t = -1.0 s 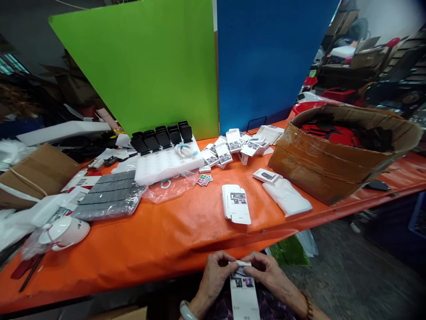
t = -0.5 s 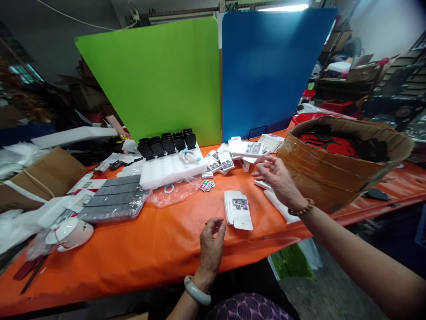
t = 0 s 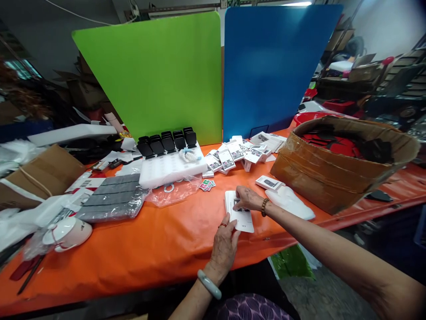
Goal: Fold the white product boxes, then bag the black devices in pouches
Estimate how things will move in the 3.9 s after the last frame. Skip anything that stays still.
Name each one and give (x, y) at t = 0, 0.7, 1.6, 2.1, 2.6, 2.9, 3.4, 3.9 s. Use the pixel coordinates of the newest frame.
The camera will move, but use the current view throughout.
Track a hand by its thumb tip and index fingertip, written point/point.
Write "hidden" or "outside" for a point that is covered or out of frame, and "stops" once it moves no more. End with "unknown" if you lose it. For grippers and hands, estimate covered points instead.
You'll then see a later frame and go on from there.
white product box: (242, 213) (242, 247) (234, 263) (244, 300) (243, 300) (244, 296) (243, 287) (241, 140)
left hand: (235, 232)/(238, 222) (236, 242)/(229, 223) (233, 254)/(220, 233) (240, 267)/(240, 275) (239, 269)/(239, 269) (240, 262)/(239, 262) (241, 273)/(236, 274) (226, 225)/(224, 220)
right hand: (237, 208)/(237, 199) (233, 229)/(239, 226) (242, 265)/(241, 239) (246, 271)/(253, 281) (247, 271)/(247, 278) (244, 262)/(249, 268) (243, 280)/(243, 279) (250, 157)/(253, 151)

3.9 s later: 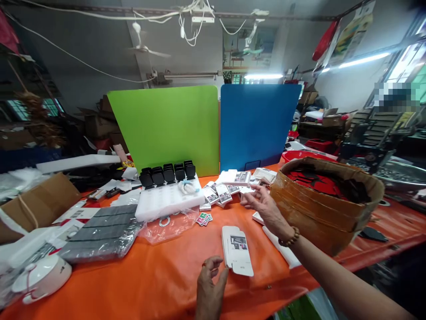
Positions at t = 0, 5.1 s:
white product box: (239, 250) (242, 290)
right hand: (245, 194)/(247, 187) (239, 267)/(244, 264)

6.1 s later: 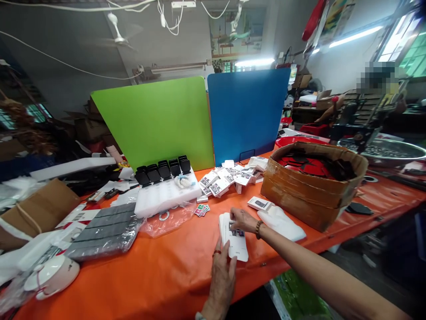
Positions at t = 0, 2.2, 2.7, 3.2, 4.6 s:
white product box: (237, 237) (240, 307) (241, 300) (241, 307) (230, 168)
white product box: hidden (234, 235) (234, 235) (234, 235) (238, 269)
left hand: (230, 256)/(229, 240) (237, 300)/(234, 302) (238, 294)/(233, 297) (235, 292)/(229, 293) (225, 260)/(228, 247)
right hand: (235, 227)/(232, 221) (241, 299)/(246, 307) unknown

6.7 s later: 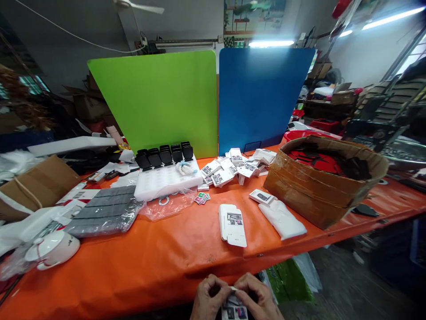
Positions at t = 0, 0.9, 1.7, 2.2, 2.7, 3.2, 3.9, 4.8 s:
white product box: (235, 309) (237, 291) (249, 164) stops
white product box: (234, 226) (234, 226) (235, 228) (234, 240) (231, 278) (225, 272) (239, 308) (242, 300)
left hand: (232, 287)/(228, 294) (231, 277)/(224, 279) (234, 260)/(235, 238) (219, 239)/(219, 224) (231, 267)/(230, 253) (224, 264)/(225, 259) (236, 288)/(234, 298) (240, 283)/(235, 285)
right hand: (237, 291)/(238, 300) (236, 285)/(240, 281) (231, 218)/(230, 214) (232, 225)/(232, 223) (222, 256)/(225, 255) (233, 272)/(235, 264) (240, 291)/(249, 301) (243, 282)/(248, 292)

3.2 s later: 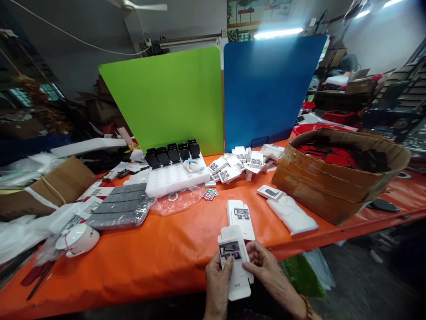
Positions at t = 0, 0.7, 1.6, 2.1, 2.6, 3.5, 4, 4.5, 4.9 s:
white product box: (234, 262) (248, 297) (252, 289) (251, 290) (269, 161) hidden hidden hidden hidden
white product box: (242, 219) (242, 219) (242, 219) (242, 219) (242, 219) (241, 236) (241, 261) (230, 254) (242, 277)
left hand: (234, 256)/(234, 251) (245, 279)/(244, 289) (249, 274)/(245, 277) (250, 282)/(244, 284) (237, 248)/(236, 239) (228, 232)/(228, 218) (238, 250)/(239, 236) (228, 244)/(228, 240) (238, 269)/(228, 245)
right hand: (242, 264)/(244, 257) (249, 281)/(258, 291) (252, 273)/(258, 283) (253, 287)/(255, 290) (258, 191)/(260, 186) (240, 222)/(241, 221) (231, 242)/(237, 239) (239, 258)/(245, 260) (248, 273)/(245, 252)

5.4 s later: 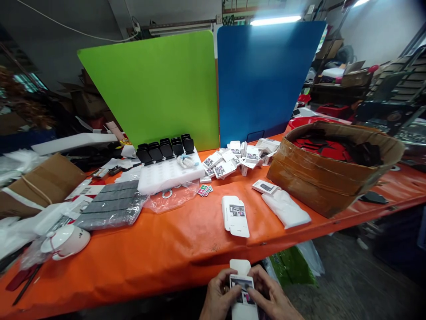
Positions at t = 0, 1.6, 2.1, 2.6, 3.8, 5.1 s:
white product box: (243, 295) (240, 265) (215, 145) (215, 145) hidden hidden
white product box: (238, 217) (238, 217) (238, 217) (237, 219) (215, 249) (238, 298)
left hand: (242, 286)/(240, 276) (225, 250)/(222, 250) (232, 246)/(228, 230) (235, 249)/(234, 229) (215, 240)/(216, 234) (234, 268)/(233, 270)
right hand: (248, 286)/(249, 286) (236, 246)/(244, 244) (228, 194)/(229, 190) (234, 210)/(231, 204) (225, 251)/(228, 247) (239, 269)/(242, 275)

